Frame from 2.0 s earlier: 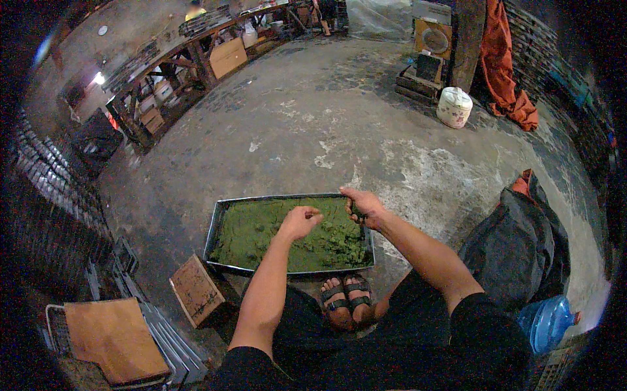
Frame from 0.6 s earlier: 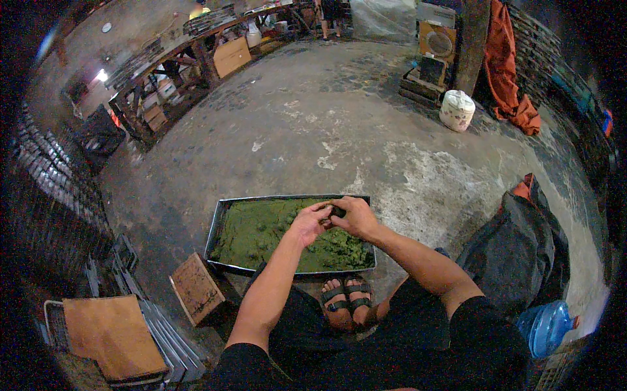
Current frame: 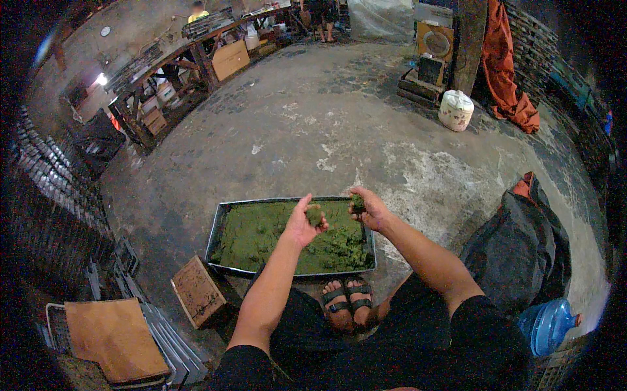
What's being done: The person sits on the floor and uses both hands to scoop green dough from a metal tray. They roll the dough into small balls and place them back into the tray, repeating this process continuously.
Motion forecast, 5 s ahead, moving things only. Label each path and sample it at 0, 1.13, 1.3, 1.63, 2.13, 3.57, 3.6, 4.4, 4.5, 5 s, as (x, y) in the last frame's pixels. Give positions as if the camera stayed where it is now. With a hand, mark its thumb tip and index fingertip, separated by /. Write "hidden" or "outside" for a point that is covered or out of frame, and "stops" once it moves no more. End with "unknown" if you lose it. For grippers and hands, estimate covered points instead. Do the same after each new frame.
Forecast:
green dough ball: (313, 214) (322, 225) (322, 224) (323, 222) (314, 214) hidden hidden (317, 218) stops
green dough ball: (358, 203) (339, 212) (336, 212) (340, 211) (360, 208) (331, 222) (330, 222) (356, 208) stops
left hand: (310, 195)/(318, 206) (332, 207)/(336, 204) (330, 208)/(333, 204) (331, 208)/(332, 206) (313, 194)/(315, 205) (321, 197)/(327, 217) (322, 198)/(328, 217) (317, 195)/(320, 212) (317, 195)/(320, 211) (311, 193)/(318, 204)
right hand: (352, 192)/(350, 196) (336, 219)/(333, 202) (334, 219)/(331, 202) (335, 217)/(333, 204) (354, 186)/(358, 204) (330, 228)/(327, 214) (330, 227)/(327, 215) (350, 200)/(347, 201) (348, 198)/(348, 203) (349, 188)/(349, 202)

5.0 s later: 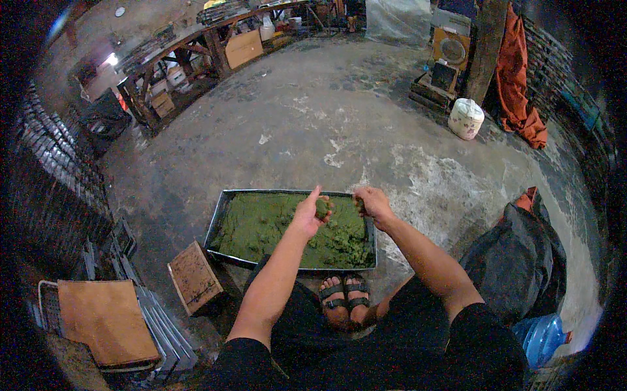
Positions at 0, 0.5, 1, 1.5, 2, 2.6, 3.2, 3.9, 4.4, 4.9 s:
green dough ball: (321, 208) (310, 208) (301, 203) (303, 203) (297, 207) (296, 208) (297, 208) (296, 210) (304, 203) (301, 202)
left hand: (320, 187)/(326, 198) (304, 182)/(311, 197) (293, 186)/(306, 193) (293, 182)/(303, 194) (287, 183)/(296, 195) (287, 182)/(295, 197) (288, 182)/(296, 196) (287, 182)/(291, 200) (297, 181)/(307, 192) (292, 183)/(302, 192)

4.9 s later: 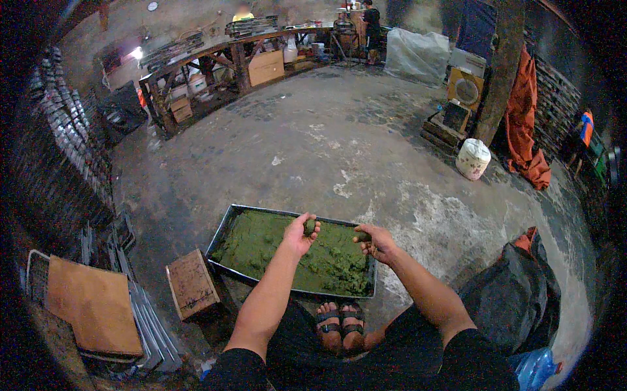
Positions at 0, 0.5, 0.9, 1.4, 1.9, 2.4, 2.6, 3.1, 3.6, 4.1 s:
green dough ball: (310, 227) (336, 242) (336, 242) (335, 242) (326, 232) (317, 235) (317, 233) (314, 235) (316, 233) (319, 230)
green dough ball: (362, 237) (349, 238) (351, 241) (367, 240) (365, 235) (371, 237) (368, 235) (375, 236) (377, 236) (368, 232)
left hand: (303, 207)/(312, 217) (340, 219)/(342, 233) (348, 224)/(344, 237) (343, 223)/(339, 234) (324, 213)/(330, 224) (316, 210)/(319, 226) (317, 210)/(319, 223) (311, 207)/(311, 224) (312, 209)/(318, 223) (318, 210)/(325, 220)
right hand: (364, 222)/(359, 232) (343, 243)/(346, 233) (347, 243)/(351, 236) (363, 225)/(361, 229) (369, 214)/(366, 227) (373, 214)/(375, 232) (368, 217)/(366, 228) (376, 215)/(378, 231) (374, 217)/(375, 229) (369, 219)/(363, 227)

